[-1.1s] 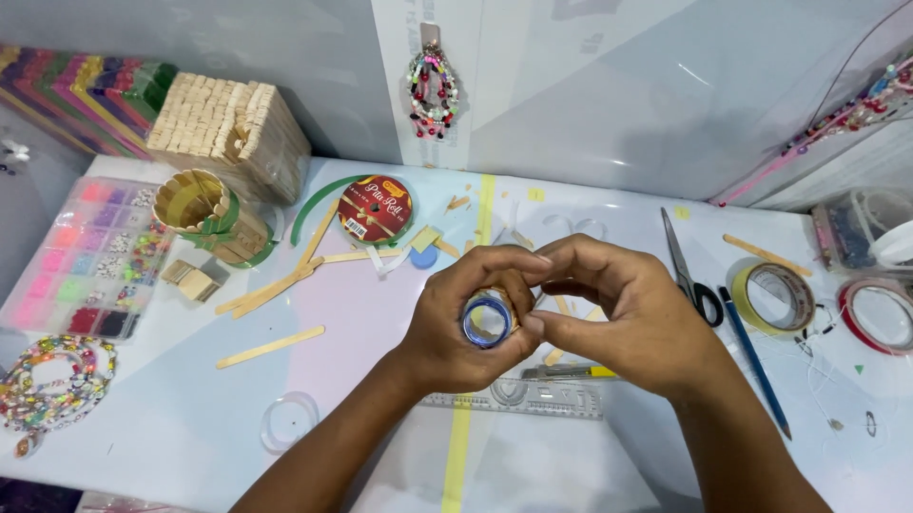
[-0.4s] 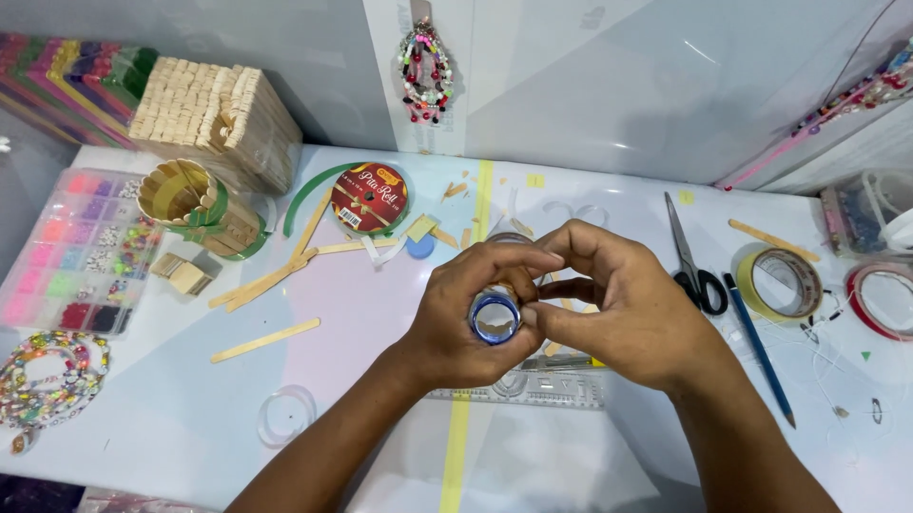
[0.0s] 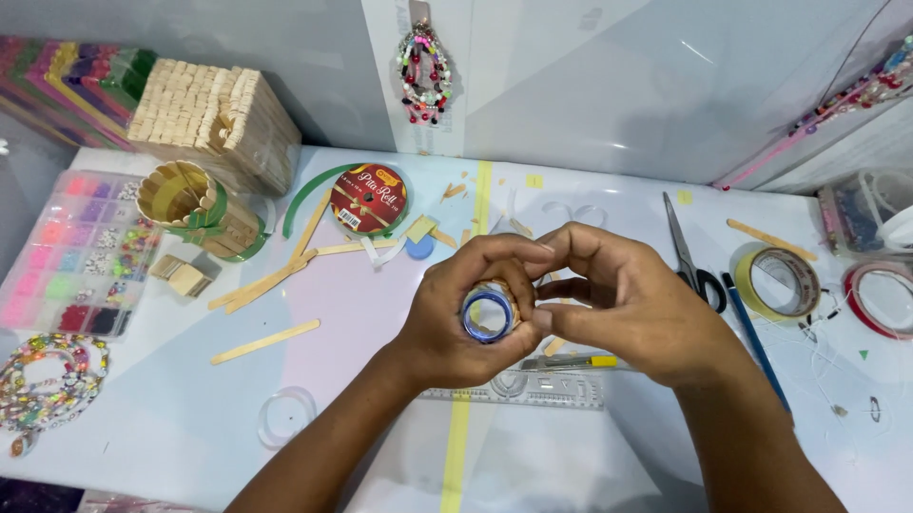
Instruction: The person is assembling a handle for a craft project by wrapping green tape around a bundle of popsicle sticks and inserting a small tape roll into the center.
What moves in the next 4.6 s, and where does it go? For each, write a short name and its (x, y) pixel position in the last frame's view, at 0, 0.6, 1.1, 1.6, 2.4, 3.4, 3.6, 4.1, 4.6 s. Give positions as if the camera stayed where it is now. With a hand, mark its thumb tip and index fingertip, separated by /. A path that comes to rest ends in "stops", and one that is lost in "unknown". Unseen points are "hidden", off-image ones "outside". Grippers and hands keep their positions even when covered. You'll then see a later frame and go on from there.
popsicle-stick cylinder with green band and blue bottle neck: (495, 304) (470, 284) (459, 295) (464, 302) (476, 302) (445, 268) (465, 273) (502, 294) (553, 241)
left hand: (543, 320)/(545, 256) (514, 287)/(490, 221) (528, 308)/(495, 256) (525, 297)/(508, 266) (540, 304)/(513, 260) (501, 310)/(443, 301) (513, 299)/(491, 355) (465, 337)/(539, 396) (521, 401)/(495, 328)
right hand: (535, 313)/(526, 279) (512, 303)/(527, 267) (510, 315)/(499, 276) (539, 326)/(500, 299) (474, 309)/(456, 274) (502, 325)/(552, 219) (552, 272)/(490, 314) (570, 373)/(480, 466) (538, 267)/(490, 235)

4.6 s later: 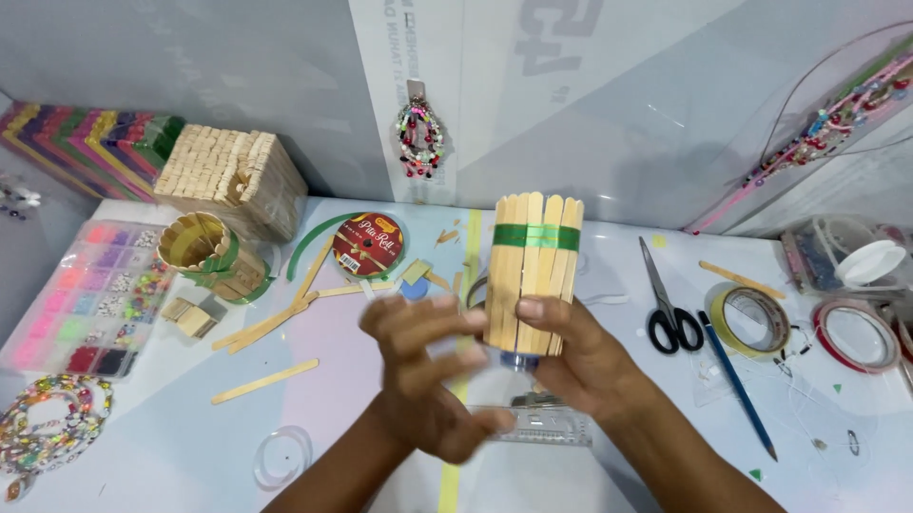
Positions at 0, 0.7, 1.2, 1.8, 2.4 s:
popsicle-stick cylinder with green band and blue bottle neck: (532, 281) (480, 288) (474, 285) (477, 290) (481, 291)
left hand: (504, 423)/(480, 356) (508, 316)/(492, 256) (517, 333)/(503, 279) (521, 346)/(491, 288) (464, 287)/(468, 239)
right hand: (519, 303)/(478, 276) (464, 361)/(448, 311) (451, 364)/(437, 298) (452, 367)/(434, 289) (476, 366)/(447, 306)

